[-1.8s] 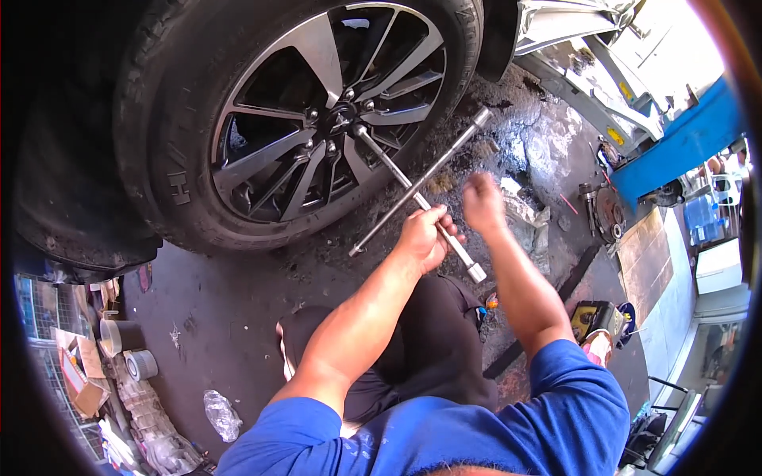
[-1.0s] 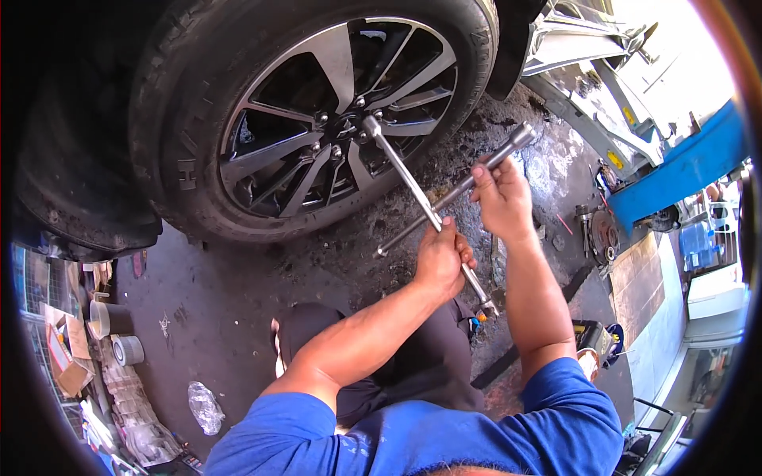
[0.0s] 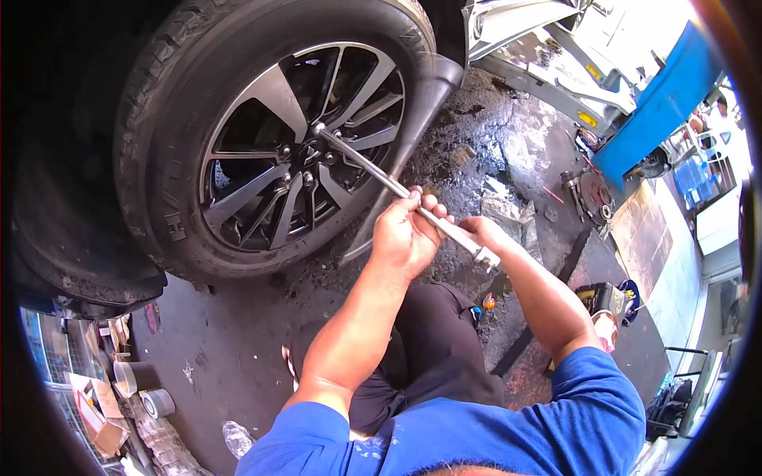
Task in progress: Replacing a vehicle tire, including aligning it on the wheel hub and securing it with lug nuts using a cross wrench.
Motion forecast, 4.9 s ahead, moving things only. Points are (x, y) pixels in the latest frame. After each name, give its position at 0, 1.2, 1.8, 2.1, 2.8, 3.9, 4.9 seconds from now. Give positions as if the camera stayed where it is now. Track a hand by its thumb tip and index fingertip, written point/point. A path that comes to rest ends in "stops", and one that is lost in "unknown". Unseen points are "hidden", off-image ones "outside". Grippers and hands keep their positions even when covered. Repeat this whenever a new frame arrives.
steel cross wrench: (394, 186) (377, 192) (360, 236) (366, 239) (365, 233) stops
left hand: (413, 192)/(420, 192) (405, 191)/(410, 185) (387, 235)/(390, 234) (410, 264)/(414, 273) (382, 262)/(413, 265) (393, 250)/(401, 259) (384, 239)/(391, 248)
right hand: (453, 231)/(460, 238) (379, 207)/(380, 167) (326, 254)/(335, 243) (420, 257)/(433, 256) (374, 241)/(381, 251) (397, 227)/(413, 229) (341, 205)/(342, 169)

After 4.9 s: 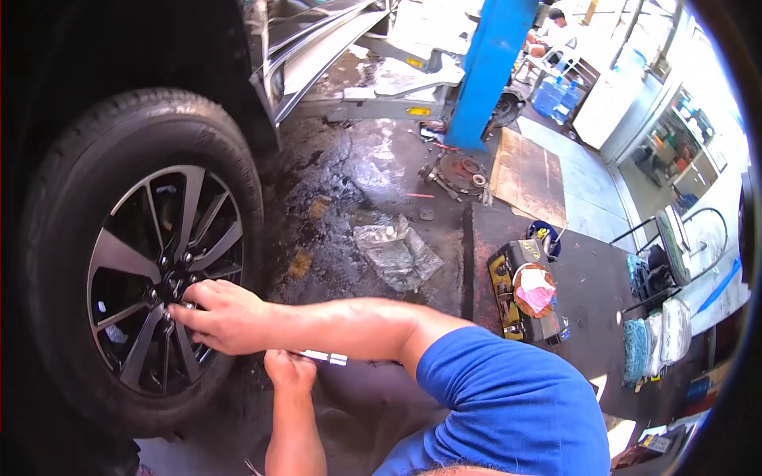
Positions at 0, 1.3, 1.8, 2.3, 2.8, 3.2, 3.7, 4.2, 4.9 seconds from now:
steel cross wrench: (244, 337) (235, 290) (236, 284) (246, 319) (227, 325) (223, 320) (225, 318) (217, 320) (255, 319)
chrome lug nut: (145, 304) (145, 304) (145, 304) (145, 304) (150, 292) (152, 289) (156, 285) stops
left hand: (273, 330)/(283, 335) (300, 288)/(317, 294) (255, 280)/(267, 282) (288, 306)/(290, 310) (298, 325)/(316, 331) (252, 318)/(264, 320) (233, 312)/(241, 315) (231, 310)/(235, 311) (269, 306)/(277, 316)
right hand: (211, 328)/(194, 299) (221, 306)/(217, 296) (307, 270)/(317, 265) (222, 302)/(231, 280) (216, 360)/(208, 349) (350, 318)/(367, 314) (249, 293)/(257, 278) (201, 275)/(197, 254) (241, 301)/(244, 284)

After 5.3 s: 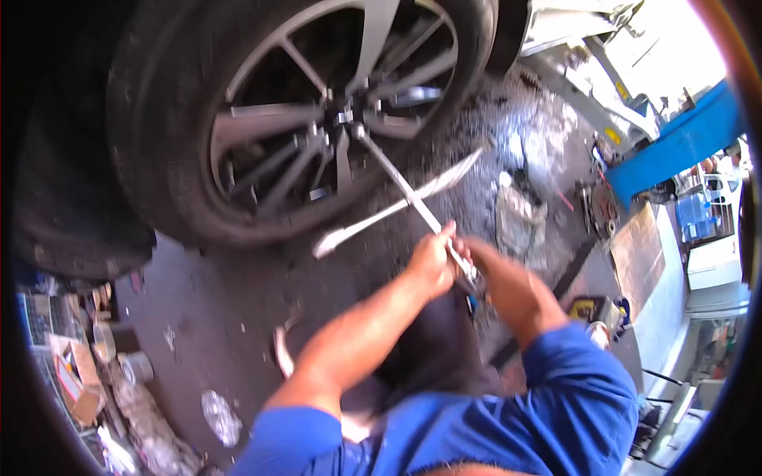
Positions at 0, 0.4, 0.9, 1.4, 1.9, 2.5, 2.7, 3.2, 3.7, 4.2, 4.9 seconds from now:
steel cross wrench: (412, 199) (408, 200) (433, 178) (437, 175) (443, 171) (436, 167) (431, 160) (438, 167) (444, 191) (378, 209) (382, 209)
left hand: (449, 220)/(453, 231) (438, 216)/(445, 234) (470, 200)/(473, 216) (460, 189)/(469, 204) (448, 169)/(467, 181) (470, 190)/(476, 197) (459, 171)/(471, 166) (479, 202)/(485, 212) (477, 212)/(482, 228) (423, 237)/(432, 256) (413, 222)/(415, 224)
right hand: (441, 239)/(447, 235) (457, 187)/(448, 203) (432, 152)/(444, 144) (473, 235)/(482, 242) (458, 185)/(455, 212) (501, 174)/(522, 138) (420, 172)/(456, 112) (476, 150)/(479, 145) (497, 146)/(490, 135) (347, 210)/(360, 190) (454, 232)/(455, 249)

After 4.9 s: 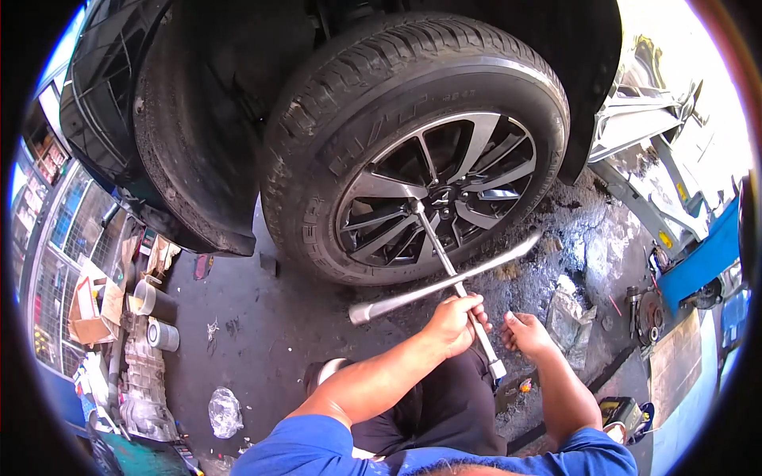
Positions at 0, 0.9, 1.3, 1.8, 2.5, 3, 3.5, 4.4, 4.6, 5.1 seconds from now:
steel cross wrench: (455, 280) (449, 276) (450, 278) (451, 277) (440, 293) (434, 297) (438, 307) (464, 297) (481, 281) (503, 256)
alloy wheel with black tire: (441, 195) (441, 195) (441, 195) (441, 195) (439, 198) (427, 199) (431, 200) (454, 190) (464, 188) (475, 182)
chrome lug nut: (416, 205) (415, 204) (415, 205) (414, 205) (402, 214) hidden hidden hidden hidden hidden
left hand: (477, 295)/(478, 297) (464, 295)/(477, 316) (453, 289)/(474, 314) (462, 283)/(467, 290) (395, 316)/(374, 307) (405, 328)/(388, 332) (397, 342)/(380, 348) (409, 338)/(388, 346) (429, 327)/(409, 332) (466, 309)/(449, 312)
right hand: (507, 314)/(504, 330) (441, 274)/(500, 222) (426, 277)/(431, 254) (502, 285)/(507, 290) (515, 251)/(507, 255) (518, 230)/(505, 248) (531, 242)/(520, 256) (556, 230)/(547, 246) (570, 205)/(561, 221) (547, 171)/(555, 187)

